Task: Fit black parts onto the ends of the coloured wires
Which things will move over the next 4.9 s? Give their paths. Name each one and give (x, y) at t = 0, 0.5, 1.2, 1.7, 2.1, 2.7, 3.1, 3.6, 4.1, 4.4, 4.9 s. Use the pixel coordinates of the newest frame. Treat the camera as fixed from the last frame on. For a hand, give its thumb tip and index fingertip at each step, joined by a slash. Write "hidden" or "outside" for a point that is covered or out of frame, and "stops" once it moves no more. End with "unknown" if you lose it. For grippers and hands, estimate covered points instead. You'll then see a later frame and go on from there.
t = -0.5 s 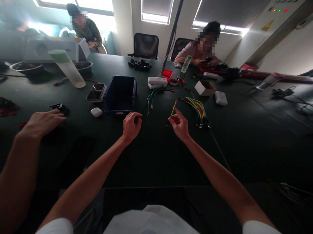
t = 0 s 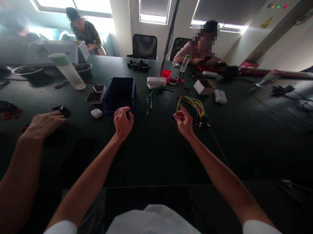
yellow-green wire with black sleeve: (178, 108) (188, 104) (201, 100) (205, 99) (205, 99) (203, 104) (203, 105) stops
left hand: (130, 113)/(131, 109) (134, 112)/(132, 111) (136, 113)/(131, 113) (137, 112)/(131, 115) (137, 111)/(131, 115) (136, 110)/(130, 114) (137, 111)/(130, 115) (136, 111)/(131, 114) stops
right hand: (175, 115)/(179, 104) (184, 111)/(188, 101) (196, 106)/(202, 97) (202, 105)/(206, 97) (203, 106)/(207, 98) (203, 109)/(204, 105) (203, 111)/(205, 108) (204, 112)/(205, 109) stops

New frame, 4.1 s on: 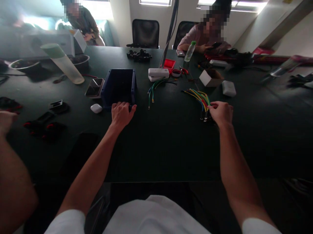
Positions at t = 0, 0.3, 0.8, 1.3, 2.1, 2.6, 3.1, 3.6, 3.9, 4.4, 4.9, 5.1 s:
left hand: (136, 106)/(131, 108) (136, 106)/(131, 108) (134, 106)/(131, 109) (137, 105)/(131, 111) (139, 108)/(131, 110) (138, 108)/(132, 109) (128, 104)/(128, 105) stops
right hand: (209, 107)/(210, 104) (208, 108)/(210, 104) (208, 108)/(210, 105) (209, 108)/(210, 105) (209, 105)/(212, 104) (213, 101)/(213, 100) (215, 101)/(214, 97) (204, 103)/(203, 101) (197, 105)/(197, 101) (177, 108)/(176, 105) (171, 101)/(171, 101) (164, 98)/(165, 98)

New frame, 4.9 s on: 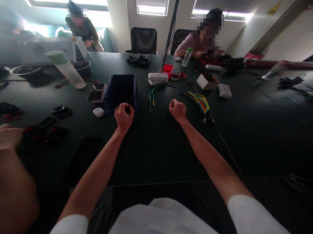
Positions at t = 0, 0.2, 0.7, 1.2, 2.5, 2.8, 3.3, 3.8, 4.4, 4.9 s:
small black sleeve: (128, 110) (128, 110) (128, 110) (128, 110) (134, 108) (134, 108) (134, 108) (137, 109) (141, 111) (143, 114)
left hand: (131, 108)/(129, 106) (131, 108)/(129, 107) (131, 108)/(130, 107) (131, 109)/(129, 106) (135, 109)/(136, 106) (136, 109)/(136, 106) (136, 109)/(136, 106) (138, 110)/(138, 107) (143, 113)/(144, 110) (144, 116)/(146, 112)
right hand: (171, 104)/(171, 104) (165, 101)/(165, 102) (157, 96)/(158, 98) (153, 100)/(156, 102) (156, 97)/(156, 99) (157, 96)/(156, 99) (157, 96)/(156, 99) (157, 96)/(155, 98) (156, 96)/(154, 98) (154, 97)/(154, 100)

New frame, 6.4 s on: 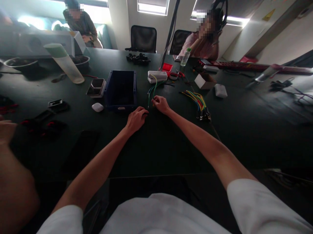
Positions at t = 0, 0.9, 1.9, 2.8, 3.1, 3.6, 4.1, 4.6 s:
yellow-green wire with ring terminal: (156, 84) (175, 91) (184, 102) (184, 103) (184, 103) (186, 107) stops
small black sleeve: (146, 114) (146, 114) (148, 114) (150, 116) (151, 116) (152, 116) (154, 118) (154, 117)
left hand: (146, 115)/(149, 113) (146, 115)/(149, 113) (148, 115)/(149, 113) (150, 117)/(151, 115) (150, 117)/(152, 115) (152, 118)/(153, 115) (153, 119)/(154, 116) (154, 120)/(155, 116)
right hand: (152, 101)/(153, 102) (161, 108)/(162, 109) (169, 108)/(171, 108) (167, 109)/(170, 108) (166, 110)/(169, 109) (166, 113)/(169, 112) stops

